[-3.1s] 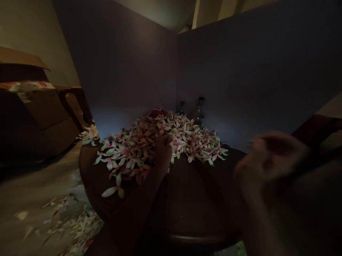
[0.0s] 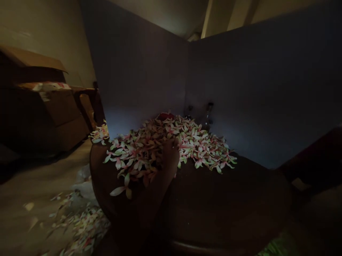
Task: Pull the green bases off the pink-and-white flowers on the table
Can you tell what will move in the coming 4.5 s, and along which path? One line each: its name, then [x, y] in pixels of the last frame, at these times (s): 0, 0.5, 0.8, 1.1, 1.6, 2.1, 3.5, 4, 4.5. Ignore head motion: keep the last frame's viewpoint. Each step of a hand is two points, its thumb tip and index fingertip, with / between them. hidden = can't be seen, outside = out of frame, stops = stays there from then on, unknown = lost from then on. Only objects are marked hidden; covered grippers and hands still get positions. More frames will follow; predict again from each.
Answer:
left hand: [176, 141]/[177, 148] [179, 142]/[180, 146] [183, 142]/[183, 144] [183, 143]/[182, 143] [191, 149]/[192, 148] [192, 152]/[192, 148] [177, 142]/[176, 148] [180, 144]/[181, 148] unknown

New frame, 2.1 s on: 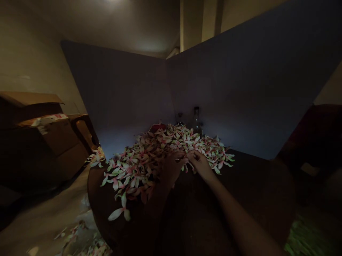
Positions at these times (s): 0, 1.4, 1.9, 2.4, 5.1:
left hand: [186, 159]/[186, 155] [170, 152]/[170, 157] [174, 153]/[175, 157] unknown

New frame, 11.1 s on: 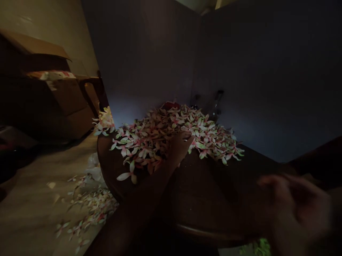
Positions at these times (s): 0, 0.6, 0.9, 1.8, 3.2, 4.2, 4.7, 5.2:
pink-and-white flower: hidden [200, 144] [201, 145] [201, 145] [201, 146] [252, 195] hidden hidden
left hand: [194, 136]/[193, 136] [199, 144]/[203, 142] [200, 146]/[202, 143] [193, 137]/[193, 140] [202, 146]/[200, 142] [195, 137]/[193, 143] [196, 136]/[194, 143] [192, 136]/[191, 137]

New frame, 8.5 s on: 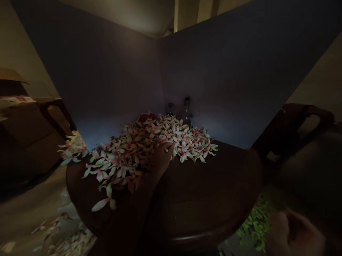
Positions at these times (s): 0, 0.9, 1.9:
left hand: [173, 146]/[175, 145] [177, 150]/[179, 149] [154, 141]/[156, 141]
right hand: [270, 202]/[274, 202] [179, 148]/[178, 151] [179, 152]/[180, 155]

